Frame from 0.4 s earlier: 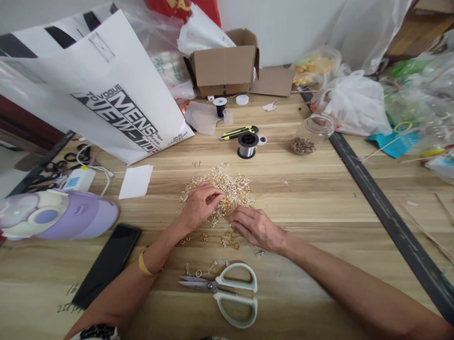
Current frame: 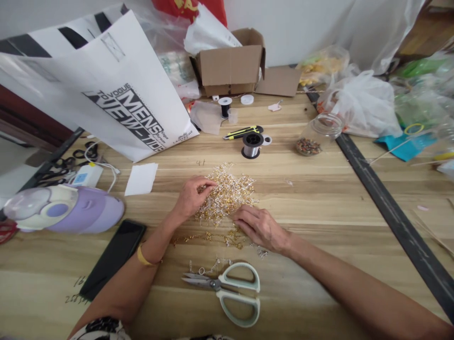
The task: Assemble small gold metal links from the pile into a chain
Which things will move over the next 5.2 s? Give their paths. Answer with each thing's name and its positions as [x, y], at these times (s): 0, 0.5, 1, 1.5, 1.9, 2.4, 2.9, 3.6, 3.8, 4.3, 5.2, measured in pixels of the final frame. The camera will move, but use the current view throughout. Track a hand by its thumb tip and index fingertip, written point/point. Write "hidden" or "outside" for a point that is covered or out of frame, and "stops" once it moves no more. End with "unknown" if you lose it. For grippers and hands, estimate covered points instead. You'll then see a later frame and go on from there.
short gold link chain: hidden hidden hidden hidden hidden hidden [236, 213] [241, 210] [241, 210] [240, 209] [238, 204]
small gold metal link: hidden hidden hidden hidden hidden [212, 189] [226, 199] [232, 203] stops
left hand: [214, 187]/[217, 187] [215, 192]/[214, 194] [210, 188]/[210, 191] [210, 188]/[213, 189] [210, 189]/[214, 188] [212, 189]/[215, 186] [227, 201]/[229, 194] [233, 205]/[235, 199] [234, 206]/[235, 200] [235, 207]/[236, 201] [234, 209]/[239, 202]
right hand: [237, 224]/[233, 224] [237, 223]/[231, 223] [237, 223]/[231, 223] [237, 223]/[231, 223] [237, 222]/[232, 223] [237, 223]/[231, 223] [240, 215]/[237, 217] [242, 211]/[243, 214] [242, 212]/[242, 214] [242, 213]/[242, 215] [240, 209]/[239, 210]

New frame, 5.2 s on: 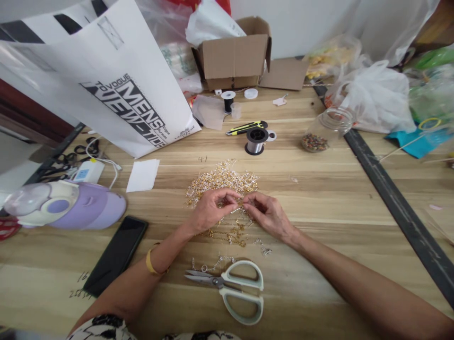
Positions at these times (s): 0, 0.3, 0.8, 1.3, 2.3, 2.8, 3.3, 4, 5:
short gold link chain: [242, 201] [241, 201] [242, 201] [241, 203] [244, 202] [245, 202] [243, 201] [251, 198] [244, 209]
left hand: [238, 206]/[243, 199] [236, 204]/[243, 199] [237, 204]/[241, 206] [238, 207]/[242, 206] [237, 206]/[242, 205] [237, 203]/[237, 206] [239, 201]/[235, 203] [235, 199]/[237, 199] [243, 212]/[243, 213]
right hand: [244, 207]/[243, 207] [244, 206]/[243, 207] [245, 206]/[244, 208] [244, 207]/[243, 208] [245, 205]/[245, 209] [245, 205]/[246, 208] [245, 206]/[246, 210] [253, 198]/[254, 201] [245, 208]/[247, 210]

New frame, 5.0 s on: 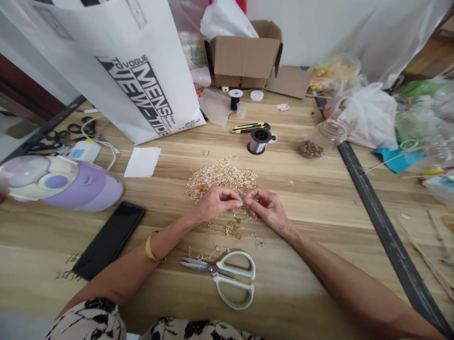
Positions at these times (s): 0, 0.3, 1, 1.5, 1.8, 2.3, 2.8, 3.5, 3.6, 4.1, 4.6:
short gold link chain: [245, 202] [245, 199] [245, 199] [246, 199] [248, 196] [253, 189] [253, 189] [258, 186] stops
left hand: [244, 205]/[243, 207] [241, 203]/[241, 204] [238, 200]/[239, 201] [231, 196]/[234, 200] [233, 199]/[231, 203] [233, 200]/[231, 204] [233, 199]/[231, 203] [239, 199]/[242, 201] [237, 196]/[241, 199] [232, 182]/[240, 183] [240, 189]/[239, 194]
right hand: [246, 201]/[247, 204] [246, 199]/[247, 202] [245, 202]/[247, 205] [247, 200]/[248, 203] [248, 198]/[250, 201] [254, 190]/[254, 195] [253, 190]/[253, 194] [257, 187]/[257, 192] stops

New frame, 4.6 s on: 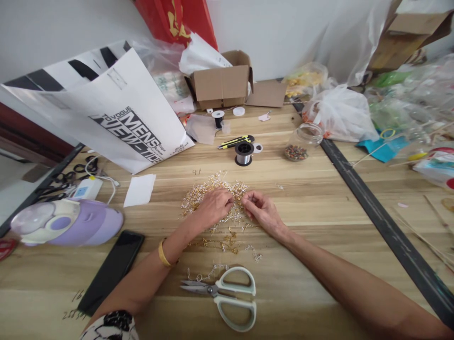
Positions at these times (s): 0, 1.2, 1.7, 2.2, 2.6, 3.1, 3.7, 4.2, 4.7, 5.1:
left hand: [231, 203]/[231, 208] [227, 198]/[228, 199] [221, 195]/[225, 195] [224, 199]/[229, 199] [218, 190]/[223, 190] [215, 199]/[217, 202] [218, 201]/[218, 205] [220, 198]/[219, 202] stops

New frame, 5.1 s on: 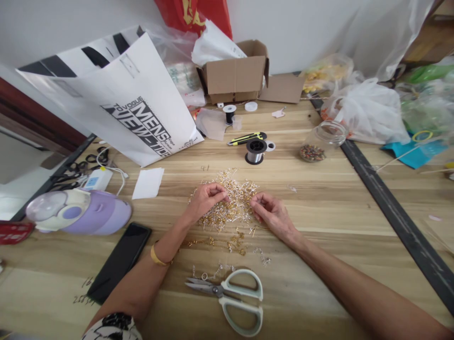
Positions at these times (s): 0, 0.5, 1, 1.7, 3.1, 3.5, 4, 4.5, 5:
short gold link chain: [251, 202] [250, 204] [242, 210] [243, 209] stops
small gold metal link: [227, 194] [231, 197] [238, 204] [238, 203] [242, 207] [238, 202] [238, 203] [242, 207] [240, 207]
left hand: [230, 194]/[228, 197] [233, 197]/[232, 201] [241, 204]/[240, 209] [241, 203]/[241, 208] [243, 208]/[246, 208] [237, 203]/[240, 203] [237, 204]/[243, 203] [242, 209]/[245, 209] [242, 208]/[242, 211]
right hand: [251, 203]/[252, 206] [249, 205]/[251, 209] [244, 213]/[243, 213] [246, 210]/[245, 213] stops

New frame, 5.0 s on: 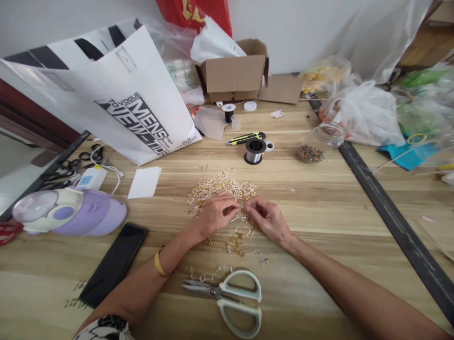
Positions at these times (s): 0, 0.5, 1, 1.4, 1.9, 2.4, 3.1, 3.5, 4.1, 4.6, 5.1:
left hand: [241, 208]/[241, 211] [239, 207]/[240, 210] [239, 208]/[240, 209] [240, 208]/[240, 210] [240, 209]/[241, 212] [242, 211]/[243, 213] [241, 207]/[241, 213] [239, 206]/[238, 212] [241, 209]/[240, 214] [237, 204]/[244, 204] [238, 203]/[240, 202]

